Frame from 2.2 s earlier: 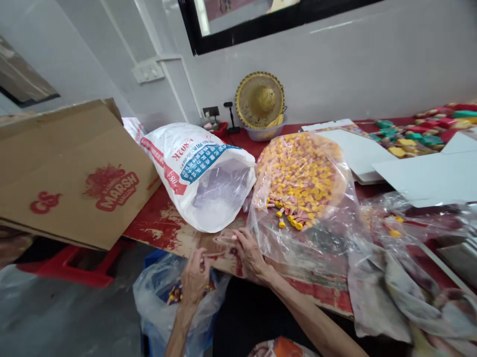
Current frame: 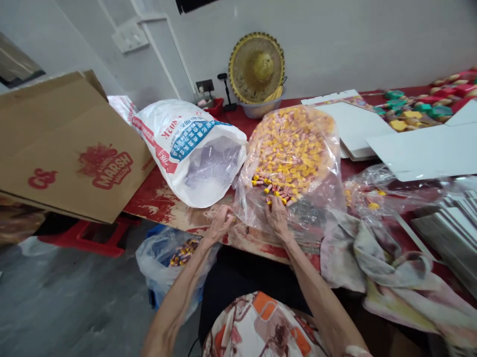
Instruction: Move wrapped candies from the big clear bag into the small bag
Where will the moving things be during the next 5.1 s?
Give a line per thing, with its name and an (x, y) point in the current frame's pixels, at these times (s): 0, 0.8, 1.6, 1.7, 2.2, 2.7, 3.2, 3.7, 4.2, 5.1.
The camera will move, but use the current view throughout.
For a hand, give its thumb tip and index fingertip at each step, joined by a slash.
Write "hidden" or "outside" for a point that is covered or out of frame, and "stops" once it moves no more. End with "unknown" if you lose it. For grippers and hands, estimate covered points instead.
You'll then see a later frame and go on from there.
pink and yellow wrapped candy: hidden (268, 201) (245, 218) (247, 219) hidden hidden hidden hidden hidden hidden
pink and yellow wrapped candy: hidden hidden hidden hidden hidden hidden (237, 216) (236, 215) (233, 216) (225, 212)
left hand: (229, 215)/(231, 213) (233, 211)/(233, 214) (238, 211)/(235, 213) (243, 216)/(242, 217) (244, 214)/(245, 213) (234, 215)/(235, 218) (239, 214)/(234, 213) (238, 214)/(233, 213) (231, 215)/(230, 214) (221, 194)/(223, 184)
right hand: (269, 202)/(264, 198) (270, 203)/(265, 199) (242, 219)/(239, 214) (248, 223)/(241, 213) (269, 203)/(266, 202) (265, 200)/(264, 199) (280, 203)/(274, 204) (411, 185)/(407, 178) (285, 205)/(280, 198) (259, 206)/(253, 205)

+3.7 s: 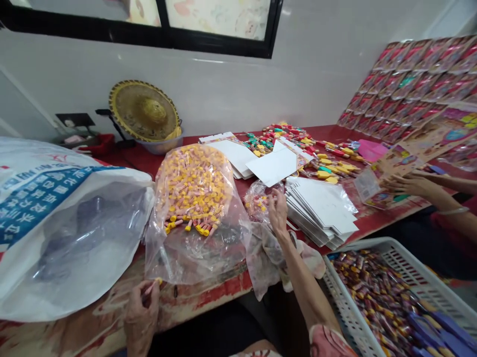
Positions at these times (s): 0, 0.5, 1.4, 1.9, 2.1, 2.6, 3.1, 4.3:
pink and yellow wrapped candy: (155, 284) (149, 289) (137, 289) (130, 289) hidden hidden hidden hidden
pink and yellow wrapped candy: hidden hidden (180, 256) (186, 248) (172, 267) hidden hidden hidden
left hand: (156, 281)/(151, 283) (145, 290)/(144, 289) (126, 265)/(126, 248) (130, 271)/(135, 259) (151, 286)/(156, 271) (165, 279)/(167, 280) (158, 277)/(160, 275) outside
right hand: (270, 194)/(268, 189) (209, 240)/(203, 234) (183, 253)/(177, 256) (187, 247)/(185, 249) (171, 262)/(176, 261) (192, 241)/(184, 234) (192, 235)/(190, 231) (154, 257)/(159, 258)

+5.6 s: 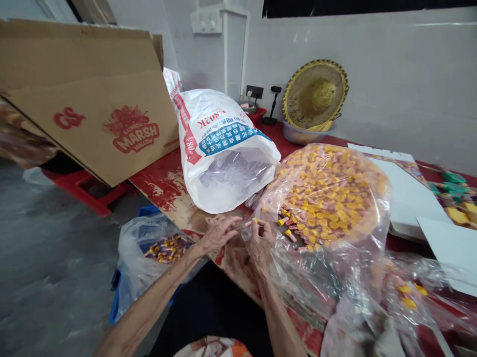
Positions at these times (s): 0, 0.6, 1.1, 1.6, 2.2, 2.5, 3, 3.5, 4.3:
left hand: (235, 233)/(243, 222) (251, 220)/(244, 218) (233, 219)/(233, 218) (237, 221)/(237, 221) (224, 220)/(224, 221) (209, 220)/(213, 217) (241, 202)/(244, 198) (233, 203)/(238, 200) (244, 221)/(247, 216)
right hand: (256, 220)/(251, 225) (259, 221)/(251, 226) (281, 230)/(277, 222) (286, 230)/(283, 229) (250, 217)/(248, 222) (252, 218)/(249, 221) (250, 218)/(246, 220) (256, 215)/(251, 220) (261, 214)/(255, 218)

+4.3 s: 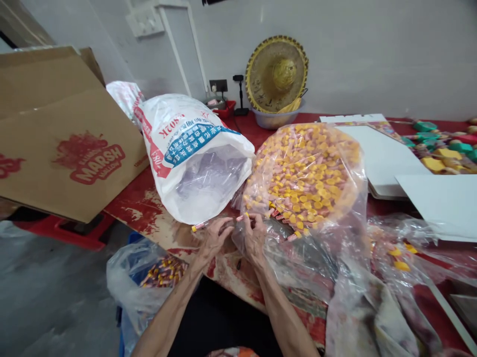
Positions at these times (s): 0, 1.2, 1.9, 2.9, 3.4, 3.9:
pink and yellow wrapped candy: hidden hidden hidden (262, 222) (228, 230) hidden
left hand: (230, 225)/(232, 219) (233, 229)/(238, 229) (208, 237)/(212, 225) (225, 238)/(225, 238) (171, 255)/(171, 253) (160, 256)/(164, 250)
right hand: (243, 214)/(240, 219) (262, 221)/(260, 211) (255, 223)/(253, 209) (252, 225)/(261, 224) (224, 231)/(230, 231) unknown

